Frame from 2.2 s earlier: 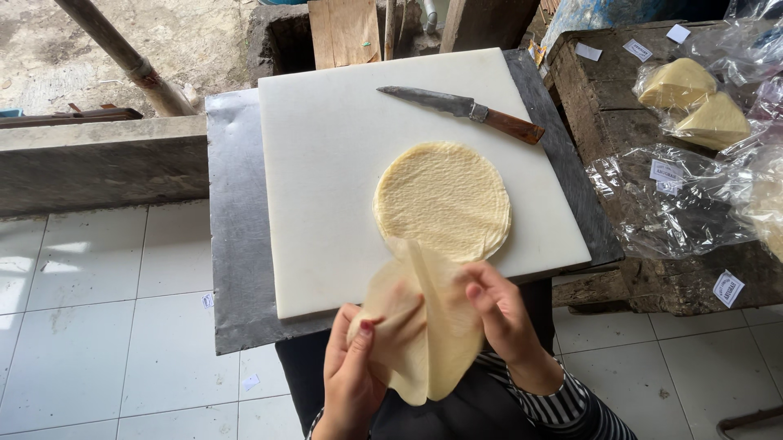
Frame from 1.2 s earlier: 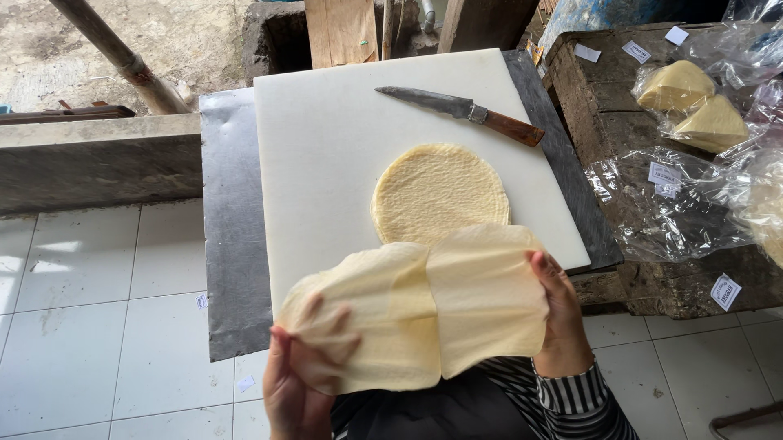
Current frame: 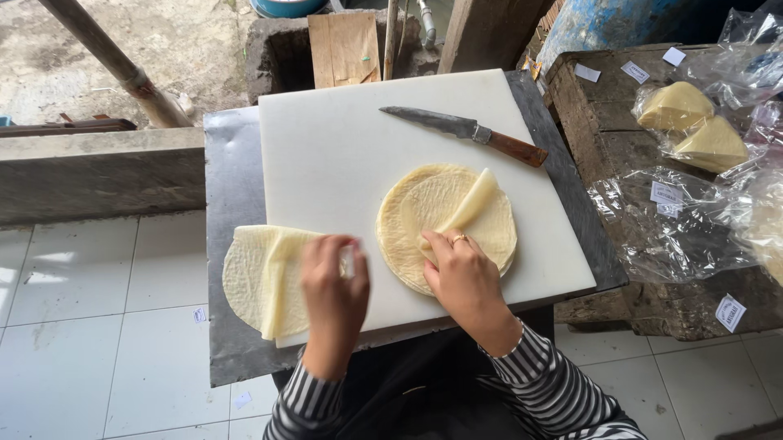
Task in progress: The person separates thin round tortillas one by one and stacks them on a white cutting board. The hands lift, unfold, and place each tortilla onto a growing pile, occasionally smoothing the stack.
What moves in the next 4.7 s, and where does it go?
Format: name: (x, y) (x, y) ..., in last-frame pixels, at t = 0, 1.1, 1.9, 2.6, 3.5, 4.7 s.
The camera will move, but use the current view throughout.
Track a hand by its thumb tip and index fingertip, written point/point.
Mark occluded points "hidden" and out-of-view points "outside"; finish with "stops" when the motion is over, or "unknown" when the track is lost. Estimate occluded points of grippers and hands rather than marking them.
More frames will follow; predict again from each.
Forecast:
left hand: (357, 245)/(352, 247) (403, 227)/(405, 222) (393, 244)/(383, 226) (394, 240)/(385, 226) (412, 250)/(401, 240) (436, 291)/(428, 289)
right hand: (426, 261)/(424, 228) (472, 268)/(474, 260) (470, 288)/(463, 282) (489, 201)/(492, 195) (477, 183)/(486, 182) (480, 185)/(486, 178)

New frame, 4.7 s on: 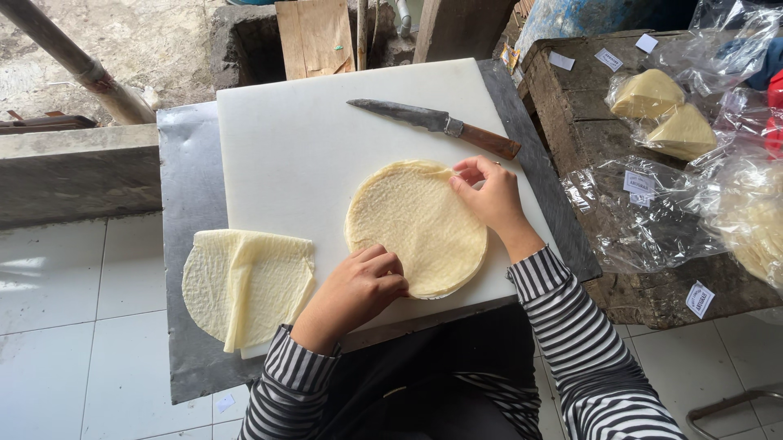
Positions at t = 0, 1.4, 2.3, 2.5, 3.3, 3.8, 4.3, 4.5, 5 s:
thin round tortilla: (247, 286) (247, 286) (260, 293) (357, 392) (414, 225) stops
thin round tortilla: (417, 227) (406, 243) (406, 243) (406, 243) hidden hidden hidden hidden hidden
left hand: (409, 293)/(401, 292) (418, 277)/(390, 218) (294, 312)/(288, 306) (331, 329)/(322, 315) (391, 273)/(394, 265) (397, 282)/(402, 277) (394, 291)/(400, 285) (404, 306)/(399, 289) (421, 263)/(397, 209)
right hand: (453, 180)/(459, 172) (413, 266)/(409, 211) (357, 327)/(358, 278) (367, 342)/(366, 309) (448, 262)/(444, 254) (474, 259)/(466, 258) (475, 263)/(470, 260) (481, 267)/(470, 263) (403, 251)/(400, 199)

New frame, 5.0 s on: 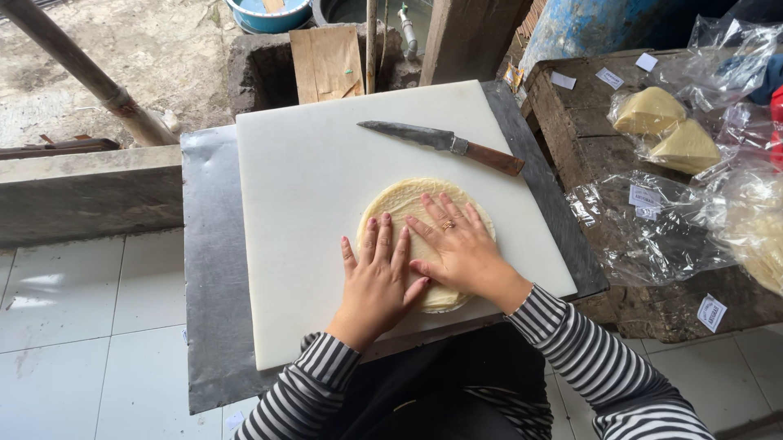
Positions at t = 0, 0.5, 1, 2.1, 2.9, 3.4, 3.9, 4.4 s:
thin round tortilla: (425, 242) (428, 252) (429, 247) (393, 249) stops
stack of round tortillas: (426, 246) (428, 253) (429, 250) (393, 251) stops
left hand: (427, 278)/(403, 225) (382, 226)/(356, 217) (381, 226)/(366, 206) (394, 253)/(376, 213) (334, 245)/(318, 250) (344, 244)/(319, 233) (340, 243)/(320, 230) (336, 245)/(328, 227)
right hand: (410, 266)/(406, 215) (454, 225)/(480, 198) (455, 220)/(468, 199) (395, 254)/(402, 200) (444, 232)/(460, 229) (430, 222)/(454, 223) (435, 217)/(449, 197) (440, 226)/(456, 195)

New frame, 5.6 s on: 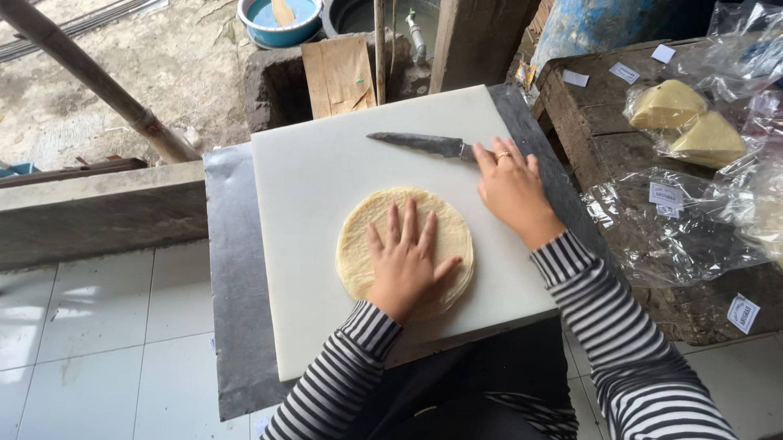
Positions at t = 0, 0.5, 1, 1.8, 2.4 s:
knife with wooden handle: (453, 149) (503, 140) (559, 247) (574, 193) (440, 232)
white cutting board: (403, 225) (403, 225) (405, 228) (409, 223) (420, 225)
left hand: (458, 253)/(431, 205) (440, 245)/(405, 203) (295, 311)/(265, 290) (348, 319)/(315, 291) (407, 246)/(387, 213)
right hand: (481, 181)/(477, 149) (503, 183)/(525, 148) (563, 286)/(586, 274) (570, 235)/(589, 215) (477, 293)/(459, 240)

